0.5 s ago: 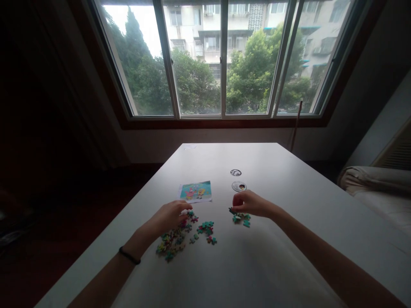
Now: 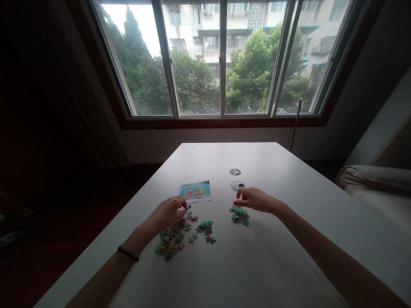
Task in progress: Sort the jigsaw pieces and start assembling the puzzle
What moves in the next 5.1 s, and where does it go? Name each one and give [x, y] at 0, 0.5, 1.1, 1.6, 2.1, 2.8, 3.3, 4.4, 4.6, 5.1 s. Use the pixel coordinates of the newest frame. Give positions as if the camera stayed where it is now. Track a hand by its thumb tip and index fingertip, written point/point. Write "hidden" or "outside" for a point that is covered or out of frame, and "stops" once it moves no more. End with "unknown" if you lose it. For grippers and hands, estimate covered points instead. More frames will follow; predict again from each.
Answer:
teal jigsaw piece: hidden hidden hidden hidden hidden [193, 217] [208, 222] [214, 217] stops
left hand: [187, 210]/[187, 211] [178, 225]/[182, 220] [182, 217]/[181, 217] [191, 216]/[189, 217] [197, 215]/[194, 218] [192, 220]/[192, 217] [208, 219]/[205, 220] [212, 218]/[211, 220] [212, 216]/[210, 219] [212, 214]/[208, 218]
right hand: [235, 204]/[238, 202] [223, 209]/[225, 212] [215, 223]/[215, 229] [215, 224]/[215, 230] [215, 224]/[215, 230] [215, 224]/[215, 230] [214, 223]/[213, 225] [217, 216]/[218, 219] [217, 217]/[217, 219] [215, 225]/[213, 230]

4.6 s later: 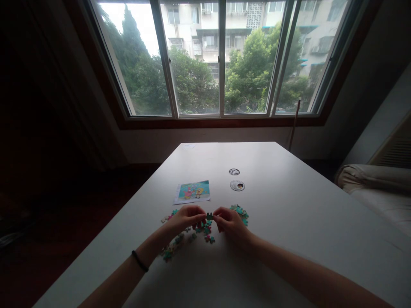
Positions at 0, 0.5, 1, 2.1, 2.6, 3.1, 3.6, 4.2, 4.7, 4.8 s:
right hand: [213, 217]/[213, 220] [210, 225]/[208, 230] [210, 223]/[210, 232] [212, 217]/[214, 221] [211, 217]/[213, 221] [212, 216]/[214, 221] [211, 216]/[213, 221] [213, 215]/[214, 221] [213, 215]/[214, 218] [213, 212]/[215, 215]

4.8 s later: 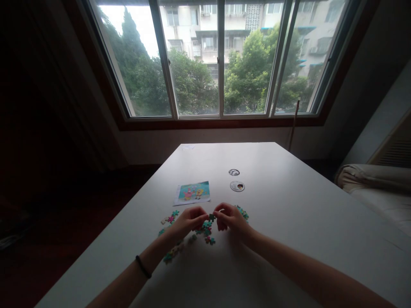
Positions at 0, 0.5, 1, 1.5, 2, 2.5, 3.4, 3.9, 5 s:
teal jigsaw piece: [211, 217] [214, 221] [236, 211] hidden hidden hidden hidden hidden hidden
green patterned jigsaw piece: hidden hidden hidden [180, 241] [182, 237] [204, 226] [209, 218] [208, 220] [239, 211]
left hand: [209, 216]/[205, 222] [212, 220]/[208, 225] [186, 232]/[189, 230] [175, 251]/[182, 236] [180, 242]/[182, 233] [202, 227]/[203, 224] [208, 212]/[208, 213] [208, 216]/[207, 218] [199, 226]/[202, 225]
right hand: [214, 213]/[215, 216] [214, 218]/[217, 220] [235, 208]/[237, 209] [238, 207]/[241, 206] [214, 235]/[219, 237] [208, 229]/[208, 231] [211, 225]/[208, 229] [209, 228]/[208, 233] [240, 210]/[242, 210]

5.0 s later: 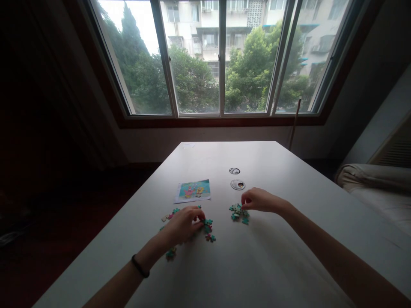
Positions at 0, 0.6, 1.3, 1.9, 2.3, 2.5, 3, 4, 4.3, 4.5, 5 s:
pink and teal jigsaw piece: hidden hidden hidden [201, 226] [204, 226] [209, 218] [210, 221] [210, 221] [210, 221] hidden hidden
left hand: [201, 224]/[204, 223] [202, 209]/[202, 211] [183, 228]/[189, 226] [198, 226]/[201, 224] [200, 225]/[200, 227] [205, 220]/[207, 220] [189, 207]/[194, 201] [195, 209]/[198, 204] [184, 216]/[187, 215] [190, 216]/[190, 216] [186, 225]/[187, 220]
right hand: [243, 208]/[245, 208] [217, 221]/[213, 220] [210, 244]/[205, 225] [214, 231]/[209, 224] [213, 234]/[208, 222] [216, 226]/[210, 224] [216, 240]/[211, 243] [215, 232]/[210, 237] [216, 234]/[211, 238] [215, 233]/[210, 237] [214, 237]/[206, 233]

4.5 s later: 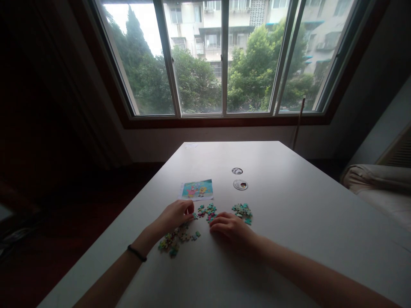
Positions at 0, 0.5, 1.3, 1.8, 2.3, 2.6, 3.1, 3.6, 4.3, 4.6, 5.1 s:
teal and beige jigsaw piece: [196, 235] [196, 235] [200, 236] [200, 232] [213, 227] [222, 216] hidden hidden hidden hidden hidden
pale jigsaw piece: hidden hidden hidden hidden hidden hidden hidden [179, 232] [214, 223] [242, 203] [253, 208]
turquoise jigsaw piece: hidden hidden hidden hidden hidden hidden hidden hidden hidden [181, 237] [196, 233]
left hand: [192, 215]/[191, 215] [187, 223]/[189, 219] [196, 240]/[203, 235] [196, 236]/[200, 232] [217, 232]/[211, 225] [201, 225]/[202, 219] [175, 235]/[180, 231] [173, 231]/[179, 232] [213, 232]/[210, 229] [177, 232]/[183, 230] [189, 234]/[190, 235]
right hand: [215, 232]/[211, 236] [214, 235]/[207, 232] [212, 242]/[208, 236] [213, 238]/[210, 234] [214, 232]/[216, 230] [222, 215]/[223, 217] [235, 203]/[235, 199] [230, 205]/[229, 202] [213, 229]/[215, 223] [235, 204]/[234, 204] [236, 201]/[238, 202]

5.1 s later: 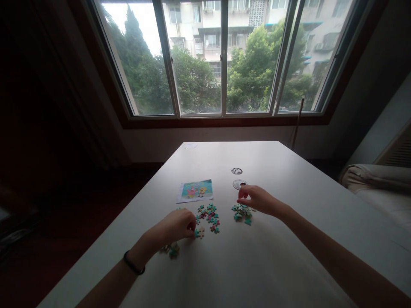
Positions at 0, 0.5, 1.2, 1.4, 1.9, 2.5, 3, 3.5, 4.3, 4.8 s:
turquoise jigsaw piece: [198, 233] [208, 232] stops
pink jigsaw piece: hidden hidden [184, 221] [184, 221] [201, 224] [207, 224] stops
green multicolored jigsaw piece: hidden [188, 225] [188, 225] [188, 225] [189, 225] [190, 224] [195, 226] [199, 225] [202, 226] [202, 226]
left hand: [191, 234]/[191, 235] [186, 219]/[188, 218] [179, 221]/[183, 221] [180, 220]/[182, 219] [199, 220]/[198, 220] [183, 221]/[186, 221] [180, 228]/[179, 223] [198, 220]/[195, 220] [169, 217]/[171, 215] [172, 211]/[171, 211]
right hand: [238, 201]/[240, 201] [212, 235]/[210, 234] [216, 224]/[213, 221] [218, 224]/[213, 223] [218, 224]/[212, 223] [218, 228]/[213, 228] stops

